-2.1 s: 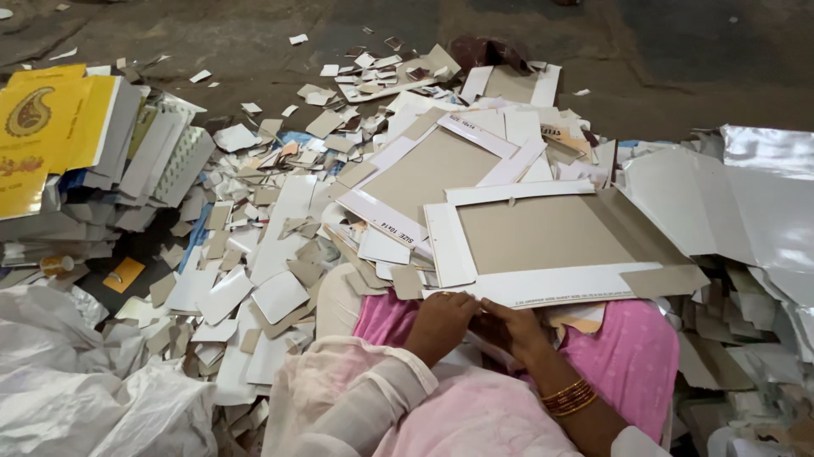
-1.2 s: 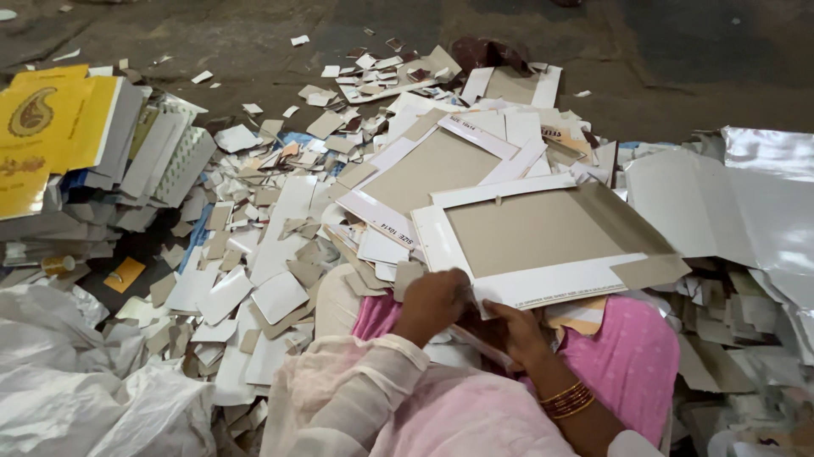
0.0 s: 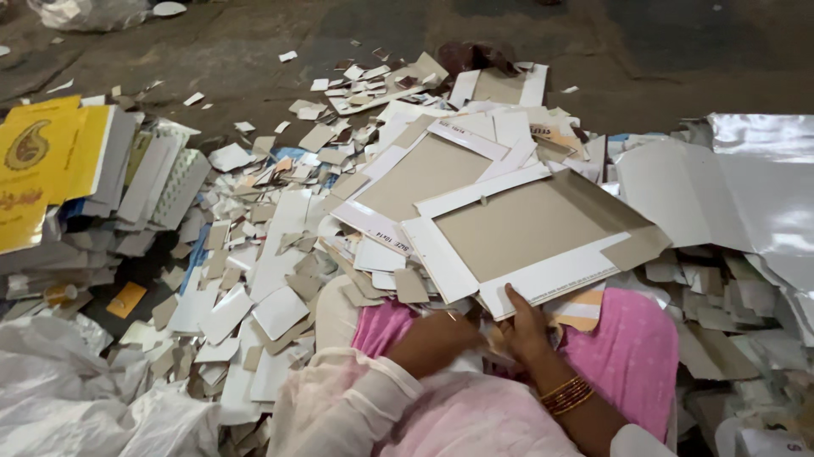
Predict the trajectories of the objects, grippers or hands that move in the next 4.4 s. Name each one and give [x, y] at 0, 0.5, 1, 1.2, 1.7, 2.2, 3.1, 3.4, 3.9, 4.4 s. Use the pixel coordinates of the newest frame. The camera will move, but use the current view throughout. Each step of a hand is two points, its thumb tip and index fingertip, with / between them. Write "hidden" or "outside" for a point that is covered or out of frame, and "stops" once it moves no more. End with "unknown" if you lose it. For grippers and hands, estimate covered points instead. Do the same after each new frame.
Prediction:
orange SELFEE-7 carton with grey inside and white flaps: [532, 236] [517, 241] [443, 241] [436, 248] [425, 245] [416, 245] [417, 250] [422, 251] [419, 243] [420, 243]
left hand: [466, 345]/[482, 347] [481, 304]/[499, 283] [425, 312]/[422, 282] [468, 316]/[460, 291] [484, 310]/[505, 282] [480, 310]/[490, 299] [485, 323]/[489, 317] [491, 324]/[491, 316] [472, 310]/[484, 304] [473, 309]/[486, 293]
right hand: [510, 288]/[505, 288] [498, 306]/[491, 298] [523, 286]/[514, 281] [527, 291]/[513, 286] [534, 288]/[497, 285] [493, 315]/[500, 309] [506, 321]/[507, 316] [506, 312]/[504, 309] [500, 317]/[494, 308] [503, 302]/[507, 303]

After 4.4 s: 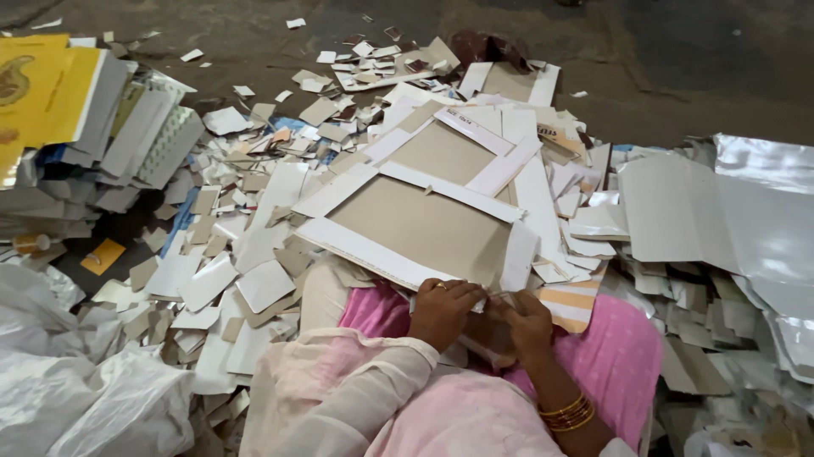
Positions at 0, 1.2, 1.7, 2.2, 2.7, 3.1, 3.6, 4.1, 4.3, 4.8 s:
orange SELFEE-7 carton with grey inside and white flaps: [420, 235] [421, 229] [429, 238] [434, 250] [573, 144] [471, 210] [436, 252] [436, 252] [452, 192] [536, 196]
left hand: [468, 305]/[482, 290] [448, 305]/[462, 284] [443, 325]/[459, 313] [450, 330]/[465, 314] [459, 323]/[456, 283] [394, 269]/[411, 254] [355, 269]/[345, 235] [326, 288]/[339, 245] [323, 258]/[317, 235] [333, 250]/[329, 226]
right hand: [496, 301]/[500, 302] [571, 278]/[592, 253] [522, 274]/[551, 268] [542, 301]/[521, 291] [602, 248]/[608, 236] [498, 349]/[477, 326] [491, 366]/[463, 344] [493, 376]/[472, 345] [585, 268]/[574, 251] [660, 248]/[636, 238]

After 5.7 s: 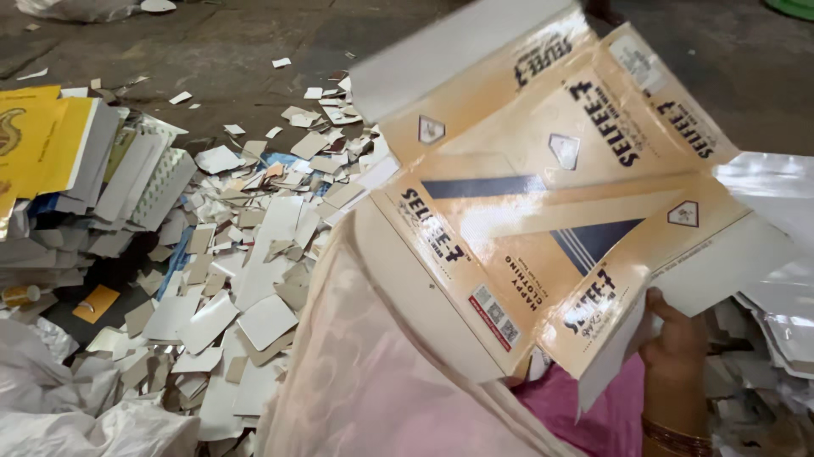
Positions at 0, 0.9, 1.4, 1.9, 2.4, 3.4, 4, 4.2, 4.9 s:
orange SELFEE-7 carton with grey inside and white flaps: [547, 203] [557, 213] [487, 235] [465, 251] [461, 254] [584, 194] outside outside outside
left hand: [313, 292]/[304, 263] [319, 423]/[329, 399] [391, 420]/[393, 394] [423, 413]/[418, 386] [432, 397]/[425, 373] [545, 339]/[529, 334] [580, 367]/[585, 347] [585, 365]/[587, 346] [561, 364]/[566, 350]
right hand: [651, 295]/[661, 277] [628, 296]/[627, 280] [508, 334]/[505, 330] [627, 294]/[582, 288] [611, 309]/[629, 297] [655, 327]/[652, 318] outside outside outside

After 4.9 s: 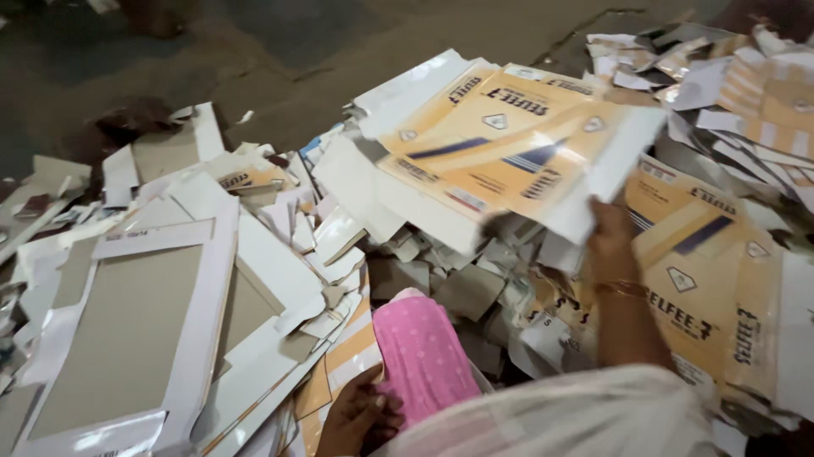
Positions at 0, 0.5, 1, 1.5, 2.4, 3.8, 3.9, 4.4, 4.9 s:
orange SELFEE-7 carton with grey inside and white flaps: [502, 142] [626, 251] [652, 253] [666, 266] [668, 250] [651, 259] stops
left hand: [380, 400]/[380, 373] [374, 399]/[375, 371] [367, 406]/[371, 373] [364, 400]/[372, 373] [362, 396]/[369, 370] [364, 394]/[370, 368] [365, 383]/[372, 368] [387, 374]/[391, 363] [362, 388]/[367, 369]
right hand: [590, 199]/[602, 178] [693, 263]/[748, 249] [598, 263]/[599, 272] [592, 289]/[604, 270] [528, 269]/[573, 238] [473, 214]/[474, 187] [476, 210]/[474, 188] [482, 234]/[461, 212] [516, 285]/[525, 259]

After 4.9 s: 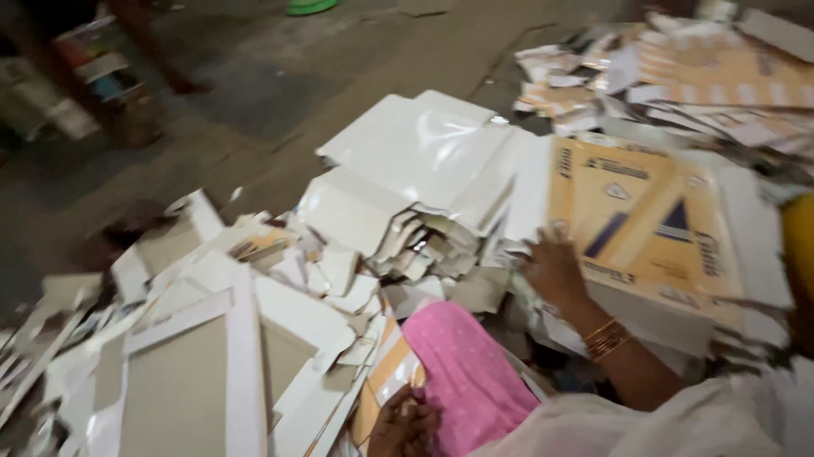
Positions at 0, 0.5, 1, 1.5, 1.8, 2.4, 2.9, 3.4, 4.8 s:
orange SELFEE-7 carton with grey inside and white flaps: [639, 222] [649, 232] [637, 230] [650, 251] [650, 251] hidden hidden hidden hidden
grey and white flat carton marked SIZE 10x14: [178, 387] [178, 387] [178, 387] [178, 387] [178, 387] outside outside outside outside
left hand: [409, 406]/[408, 388] [398, 403]/[401, 385] [390, 406]/[391, 387] [398, 406]/[398, 385] [390, 417]/[386, 403] outside outside/[332, 429] outside outside
right hand: [519, 268]/[518, 244] [655, 309]/[699, 309] [644, 321]/[685, 334] [491, 302]/[501, 281] [358, 401]/[354, 368] [358, 409]/[357, 378] [353, 423]/[340, 371] [343, 384]/[335, 393] outside

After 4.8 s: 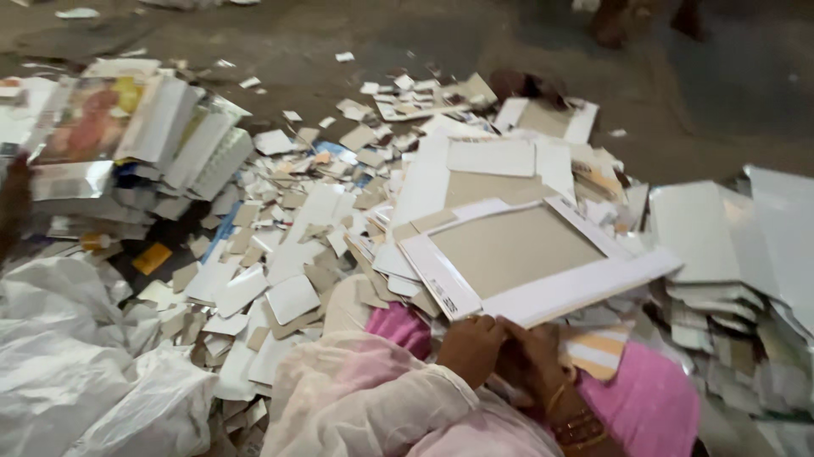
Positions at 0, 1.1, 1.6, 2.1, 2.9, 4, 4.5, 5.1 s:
grey and white flat carton marked SIZE 10x14: [521, 258] [525, 255] [529, 255] [542, 257] [525, 252] [549, 250] [546, 248] [545, 235]
left hand: [501, 348]/[502, 334] [492, 322]/[489, 319] [476, 308]/[472, 307] [473, 333]/[488, 328] [499, 401]/[502, 401] [513, 349]/[525, 343] [557, 332]/[565, 289] [499, 281]/[459, 225]
right hand: [504, 322]/[503, 324] [506, 323]/[496, 325] [504, 319]/[496, 318] [510, 317]/[509, 317] [519, 312]/[514, 317] [530, 323]/[508, 320] [524, 320]/[515, 319] [534, 321]/[527, 318]

